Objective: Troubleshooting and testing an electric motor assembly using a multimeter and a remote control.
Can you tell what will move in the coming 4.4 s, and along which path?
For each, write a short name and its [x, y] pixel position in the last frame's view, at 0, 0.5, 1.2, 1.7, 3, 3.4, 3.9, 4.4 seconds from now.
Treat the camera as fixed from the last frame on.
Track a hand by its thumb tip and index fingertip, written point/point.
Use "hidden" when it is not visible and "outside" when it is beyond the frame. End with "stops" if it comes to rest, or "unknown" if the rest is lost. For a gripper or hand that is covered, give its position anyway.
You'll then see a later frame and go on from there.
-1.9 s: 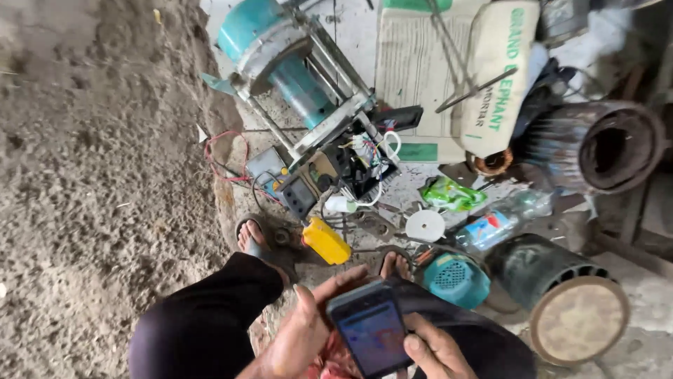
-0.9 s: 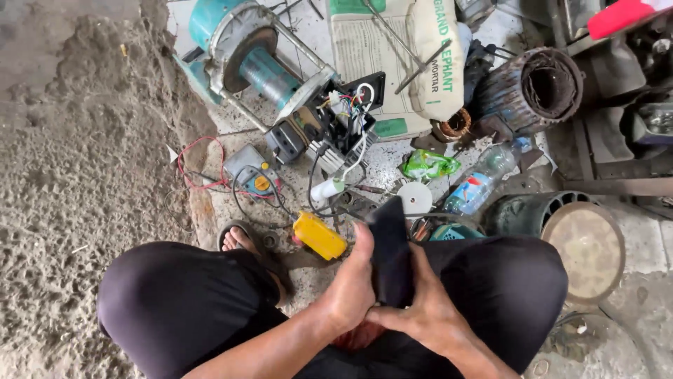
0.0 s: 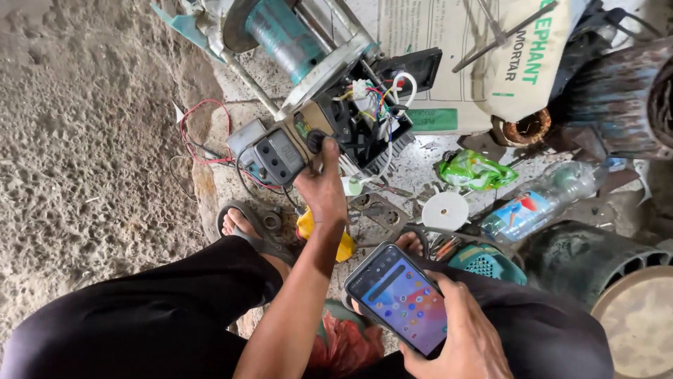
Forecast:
black smartphone: [402, 301] [413, 279] [425, 263] [432, 263] [452, 269] [461, 270] [460, 270] [450, 270]
teal electric hoist motor assembly: [298, 58] [298, 58] [298, 58] [298, 58] [298, 58] [298, 58] [310, 65] [319, 68]
left hand: [331, 143]/[323, 137] [348, 138]/[335, 171] [346, 180]/[331, 178] [386, 216]/[409, 221] [367, 158]/[346, 160] [367, 163]/[340, 162] [366, 166]/[339, 163] [340, 174]/[315, 167]
right hand: [404, 348]/[432, 271] [412, 324]/[450, 256] [411, 311]/[466, 254] [441, 329]/[455, 259] [488, 300]/[467, 268] [493, 302]/[472, 270] [491, 300]/[470, 270] [483, 298]/[463, 268]

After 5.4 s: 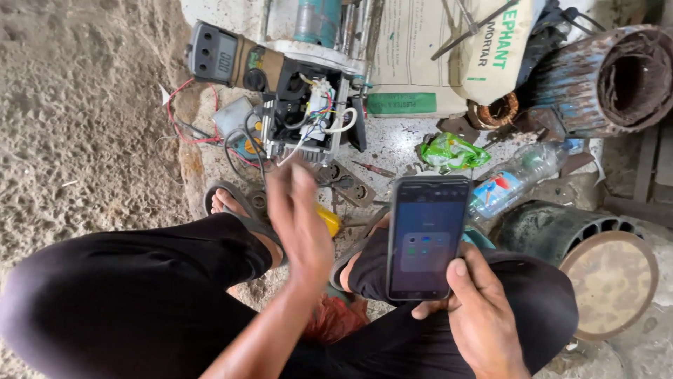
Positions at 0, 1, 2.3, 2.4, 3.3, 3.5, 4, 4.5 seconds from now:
black smartphone: [427, 239] [357, 224] [382, 246] [386, 253] [387, 297] [388, 297] [387, 300] [380, 285]
brown and grey clamp multimeter: [236, 61] [235, 65] [220, 74] [220, 74] [240, 67] [240, 64] [242, 63] [246, 56]
left hand: [304, 173]/[307, 174] [183, 63]/[180, 57] [245, 167]/[241, 135] [172, 86]/[157, 58] [190, 46]/[197, 39] [189, 43]/[194, 37] [191, 43]/[194, 38] [193, 32]/[193, 25]
right hand: [452, 262]/[434, 238] [382, 253]/[368, 231] [410, 271]/[393, 251] [413, 278]/[396, 260] [414, 319]/[395, 301] [414, 320]/[395, 302] [414, 323]/[395, 299] [406, 307]/[389, 290]

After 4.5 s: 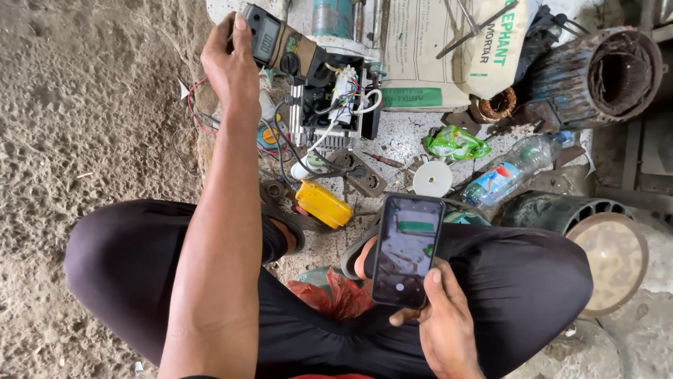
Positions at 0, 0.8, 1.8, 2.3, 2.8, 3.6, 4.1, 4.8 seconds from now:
black smartphone: [407, 251] [401, 232] [394, 230] [395, 232] [406, 239] [395, 241] [392, 242] [391, 232]
left hand: [241, 20]/[236, 16] [377, 240]/[378, 215] [370, 241]/[363, 217] [370, 244]/[366, 220] [346, 142]/[305, 119] [372, 107]/[347, 70] [342, 82]/[302, 46] [335, 93]/[311, 56]
right hand: [433, 268]/[414, 256] [426, 249]/[409, 239] [399, 279]/[396, 238] [400, 259]/[397, 239] [430, 260]/[408, 249] [416, 261]/[399, 254] [415, 258]/[398, 252] [415, 251]/[396, 241]

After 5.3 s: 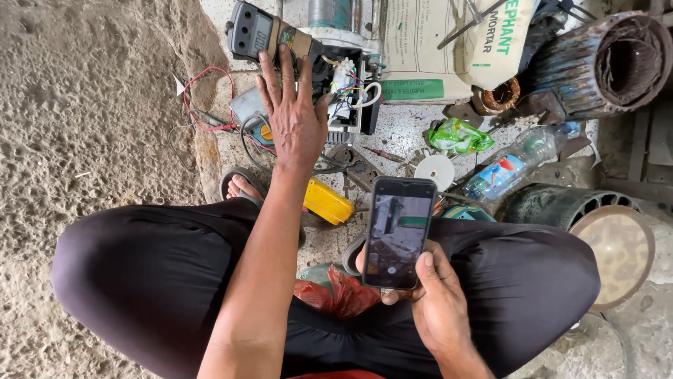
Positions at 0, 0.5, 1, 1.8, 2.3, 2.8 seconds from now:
black smartphone: [399, 234] [471, 236] [450, 230] [401, 273] [474, 276] [499, 287]
left hand: [327, 89]/[306, 56] [371, 132]/[360, 127] [334, 190]/[310, 214] [332, 193]/[319, 206] [337, 190]/[315, 200] [345, 186]/[310, 186]
right hand: [425, 255]/[407, 243] [491, 268]/[479, 256] [476, 255]/[457, 240] [434, 301]/[413, 286] [512, 285]/[477, 265] [528, 302]/[491, 267]

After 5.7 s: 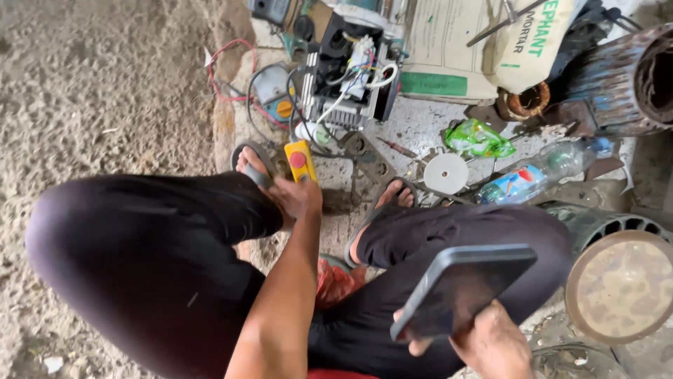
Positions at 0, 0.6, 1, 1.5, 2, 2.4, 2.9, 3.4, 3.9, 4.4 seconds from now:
black smartphone: [463, 292] [470, 290] [480, 303] [522, 318] [512, 296] [505, 281] [506, 297] [481, 260] [432, 237] [426, 239]
left hand: [303, 166]/[259, 163] [243, 163]/[237, 153] [280, 161]/[284, 161] [276, 114]/[290, 124] [282, 78]/[301, 32] [294, 96]/[288, 36] [287, 20]/outside [285, 26]/outside [291, 23]/outside [295, 19]/[255, 1]
right hand: [448, 335]/[457, 306] [496, 321]/[441, 286] [508, 337]/[468, 305] [555, 358]/[517, 325] [542, 338]/[493, 294] [543, 310]/[492, 293] [536, 325]/[464, 292] [519, 292]/[469, 247] [476, 258]/[446, 224] [470, 265]/[425, 231]

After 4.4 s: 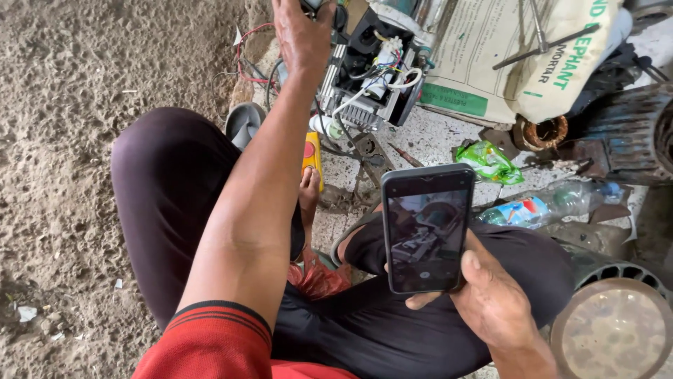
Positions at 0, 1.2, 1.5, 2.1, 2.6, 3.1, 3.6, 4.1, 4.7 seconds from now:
black smartphone: [426, 230] [419, 183] [439, 179] [459, 178] [494, 163] [492, 158] [498, 154] stops
brown and grey clamp multimeter: [332, 9] outside outside outside outside stops
white power plug with cord: [324, 125] [324, 125] [324, 125] [324, 125] [324, 125] [323, 125] [317, 120] [326, 73] [444, 64]
left hand: [333, 5]/outside [327, 12]/outside [328, 12]/outside [328, 11]/outside outside [339, 137]/[336, 128] [316, 113]/[319, 121] [339, 60]/[342, 79] [436, 76]/[453, 76]
right hand: [468, 260]/[426, 223] [431, 246]/[414, 179] [446, 249]/[425, 180] [467, 252]/[445, 180] [491, 243]/[476, 174] [494, 240]/[468, 171] [499, 236]/[478, 163] [505, 233]/[478, 164] [503, 229]/[474, 161]

